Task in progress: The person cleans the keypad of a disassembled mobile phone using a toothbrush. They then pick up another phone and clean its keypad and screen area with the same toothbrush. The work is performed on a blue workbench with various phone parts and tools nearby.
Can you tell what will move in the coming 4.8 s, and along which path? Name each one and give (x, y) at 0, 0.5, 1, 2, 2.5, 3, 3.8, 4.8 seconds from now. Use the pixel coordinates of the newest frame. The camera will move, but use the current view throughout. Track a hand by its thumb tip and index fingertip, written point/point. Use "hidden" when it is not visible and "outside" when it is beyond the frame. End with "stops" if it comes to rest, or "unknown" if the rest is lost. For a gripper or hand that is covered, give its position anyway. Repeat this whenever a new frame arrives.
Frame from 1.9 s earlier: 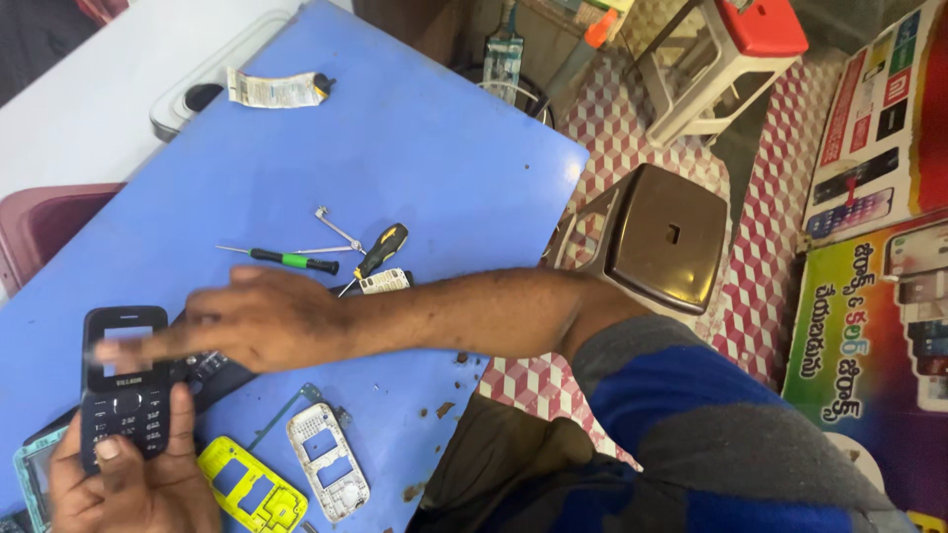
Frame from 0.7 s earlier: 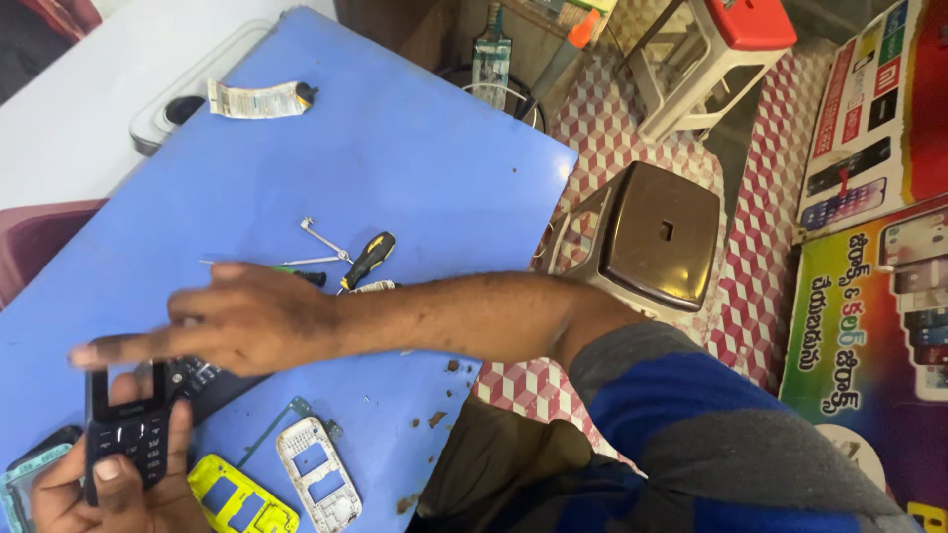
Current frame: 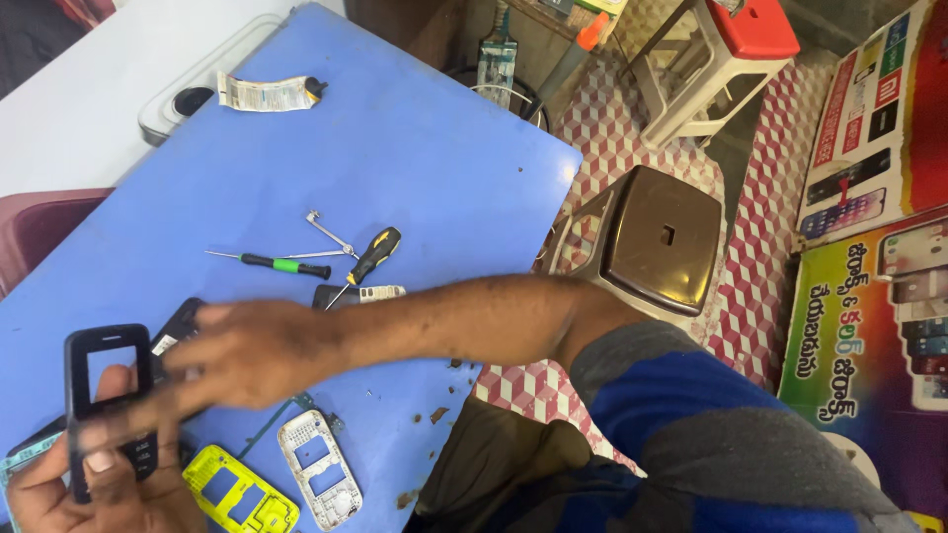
dark phone front cover with keypad: (113, 407) (146, 401) (125, 426) (103, 432) (103, 420) (111, 432) (130, 446) (115, 425)
blue and white toothbrush: (148, 412) (186, 291) (192, 308) (156, 354) (152, 381) (165, 360) (184, 349) (164, 384)
left hand: (95, 447)/(83, 435) (99, 454)/(103, 428) (86, 475)/(101, 440) (73, 484)/(94, 449) (84, 482)/(87, 459) (78, 478)/(81, 445) (81, 485)/(93, 453) (66, 498)/(108, 444)
right hand: (205, 373)/(123, 408) (217, 329)/(140, 310) (202, 319)/(164, 336) (190, 363)/(96, 385) (193, 365)/(111, 412) (194, 350)/(107, 382) (216, 345)/(164, 374) (206, 391)/(125, 426)

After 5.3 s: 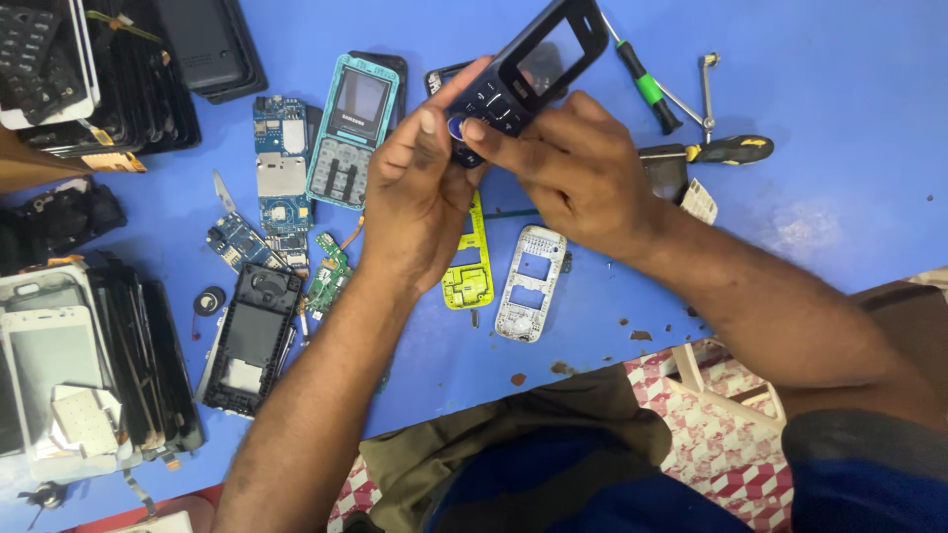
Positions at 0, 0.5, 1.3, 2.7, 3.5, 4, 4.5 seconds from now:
dark phone front cover with keypad: (521, 84) (508, 76) (478, 81) (533, 81) (525, 143) (485, 119) (497, 136)
blue and white toothbrush: (507, 136) (536, 82) (506, 150) (623, 23) (608, 80) (518, 135) (528, 136)
left hand: (430, 115)/(483, 76) (413, 111)/(470, 68) (385, 99)/(437, 70) (509, 131)/(521, 93) (511, 183)/(492, 86) (478, 154)/(454, 66) (479, 167)/(481, 66)
right hand: (539, 134)/(489, 111) (542, 126)/(495, 92) (516, 146)/(458, 133) (569, 57)/(538, 39) (546, 104)/(542, 78) (554, 133)/(500, 113) (557, 120)/(495, 120)

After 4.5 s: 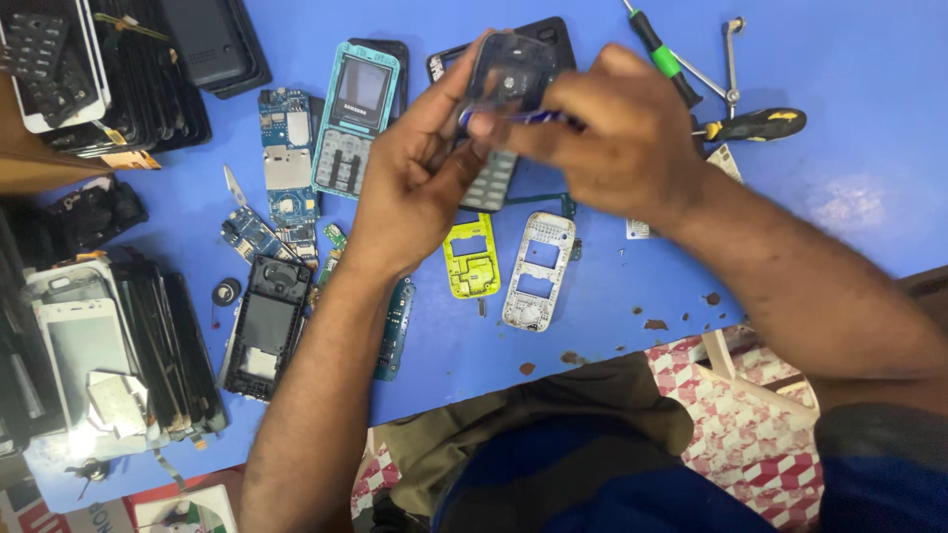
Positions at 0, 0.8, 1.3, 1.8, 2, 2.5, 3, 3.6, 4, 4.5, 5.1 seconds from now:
dark phone front cover with keypad: (501, 118) (491, 122) (496, 117) (486, 107) (467, 96) (494, 108) (498, 100) (483, 101) (488, 98) (484, 99) (477, 93)
blue and white toothbrush: (530, 117) (553, 52) (528, 117) (569, 45) (546, 122) (599, 40) (538, 122) (550, 98) (577, 69) (596, 42) (556, 45)
left hand: (483, 151)/(479, 44) (481, 141)/(480, 65) (479, 132)/(474, 59) (472, 120)/(466, 46) (459, 113)/(441, 38) (479, 132)/(469, 30) (477, 131)/outside (472, 130)/(419, 9) (473, 125)/(426, 16) (465, 118)/(460, 35) (452, 110)/(452, 44)
right hand: (564, 98)/(492, 103) (575, 77)/(508, 66) (552, 102)/(507, 103) (600, 63)/(552, 52) (564, 114)/(507, 110) (566, 60)/(546, 52) (532, 102)/(523, 87) (559, 101)/(504, 78) (538, 97)/(496, 75) (601, 44)/(565, 21) (586, 55)/(528, 39)

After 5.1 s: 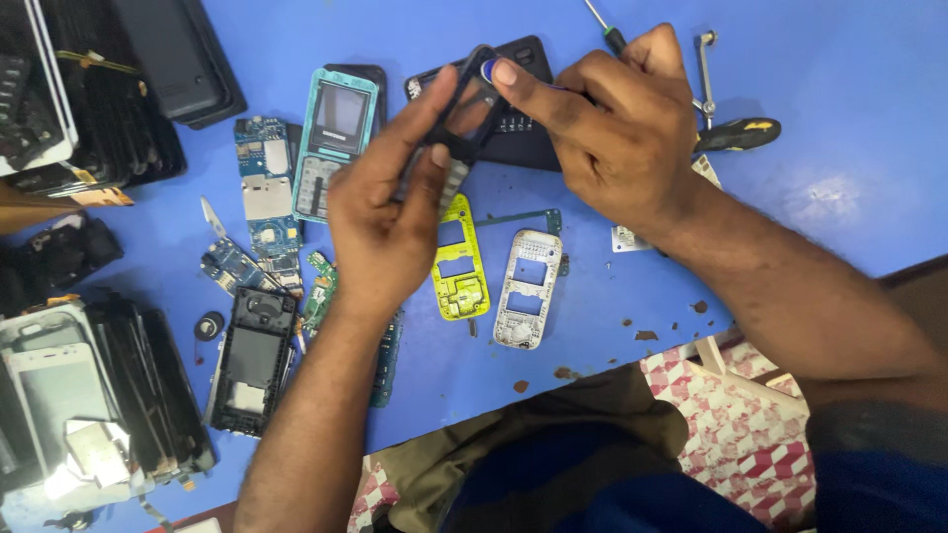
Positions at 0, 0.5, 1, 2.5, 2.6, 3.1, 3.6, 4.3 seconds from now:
dark phone front cover with keypad: (459, 133) (454, 126) (453, 127) (394, 100) (390, 103) (381, 109) (372, 114) (368, 105)
blue and white toothbrush: (533, 87) (560, 69) (559, 78) (506, 172) (536, 120) (533, 151) (508, 189) (556, 116)
left hand: (436, 150)/(434, 90) (438, 147)/(429, 87) (435, 143)/(417, 80) (405, 125)/(400, 79) (407, 125)/(398, 80) (408, 125)/(401, 69) (395, 127)/(390, 69) (395, 123)/(389, 72)
right hand: (562, 95)/(507, 84) (586, 86)/(527, 68) (576, 90)/(528, 77) (519, 170)/(462, 163) (523, 155)/(471, 143) (524, 161)/(487, 160) (500, 174)/(470, 171) (505, 158)/(507, 157)

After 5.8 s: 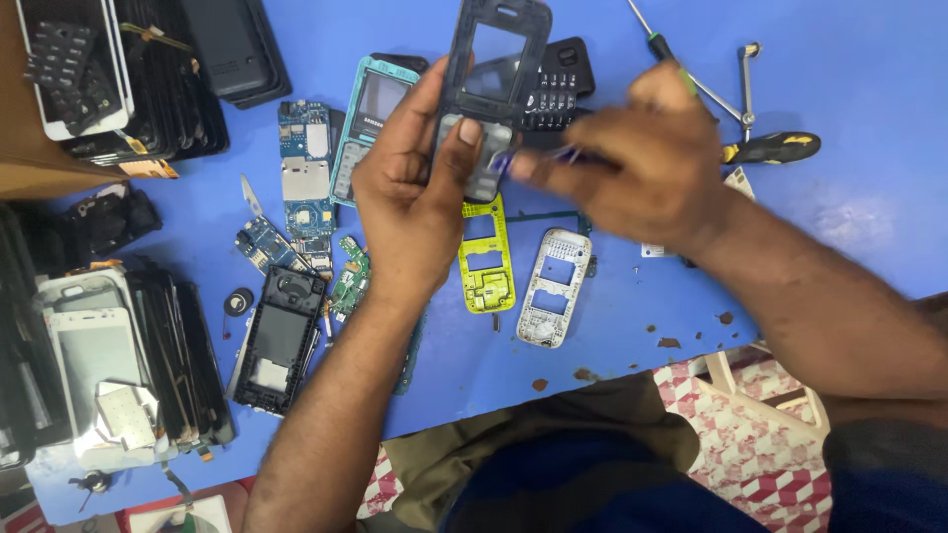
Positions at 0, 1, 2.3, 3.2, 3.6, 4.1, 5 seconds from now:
dark phone front cover with keypad: (486, 101) (494, 107) (512, 116) (515, 98) (515, 128) (454, 103) (519, 142)
blue and white toothbrush: (560, 155) (602, 100) (561, 151) (581, 112) (609, 66) (603, 62) (583, 107)
left hand: (472, 129)/(447, 62) (480, 136)/(467, 67) (491, 148)/(454, 63) (483, 142)/(495, 92) (499, 140)/(496, 82) (441, 123)/(431, 75) (537, 164)/(511, 93)
right hand: (544, 171)/(523, 179) (602, 108)/(588, 126) (568, 129)/(544, 125) (600, 84)/(572, 66) (616, 78)/(597, 64) (613, 75)/(581, 66) (583, 126)/(552, 116)

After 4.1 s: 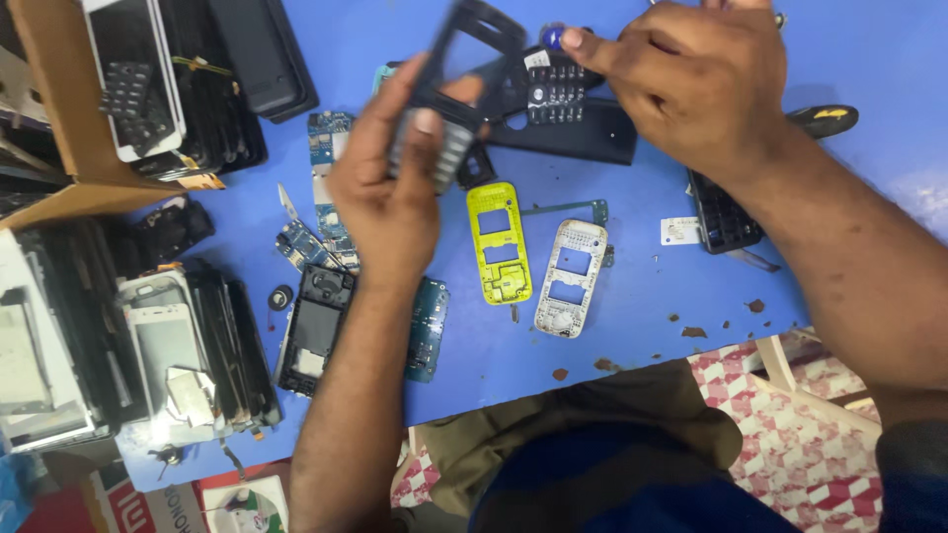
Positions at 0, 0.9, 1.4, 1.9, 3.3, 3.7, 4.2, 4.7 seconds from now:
dark phone front cover with keypad: (453, 96) (521, 131) (504, 129) (504, 135) (513, 129) stops
blue and white toothbrush: (604, 43) (579, 91) (572, 155) (595, 135) (603, 121) (590, 147) (577, 158) (585, 113)
left hand: (441, 116)/(430, 70) (541, 151)/(509, 82) (514, 144)/(499, 66) (491, 142)/(495, 66) (472, 153)/(495, 70) (481, 152)/(498, 69) (515, 154)/(513, 77) (530, 147)/(518, 78)
right hand: (617, 56)/(580, 49) (583, 111)/(544, 102) (559, 144)/(534, 141) (575, 137)/(557, 138) (578, 137)/(551, 136) (575, 136)/(560, 135) (556, 149)/(546, 146) (554, 135)/(525, 124)

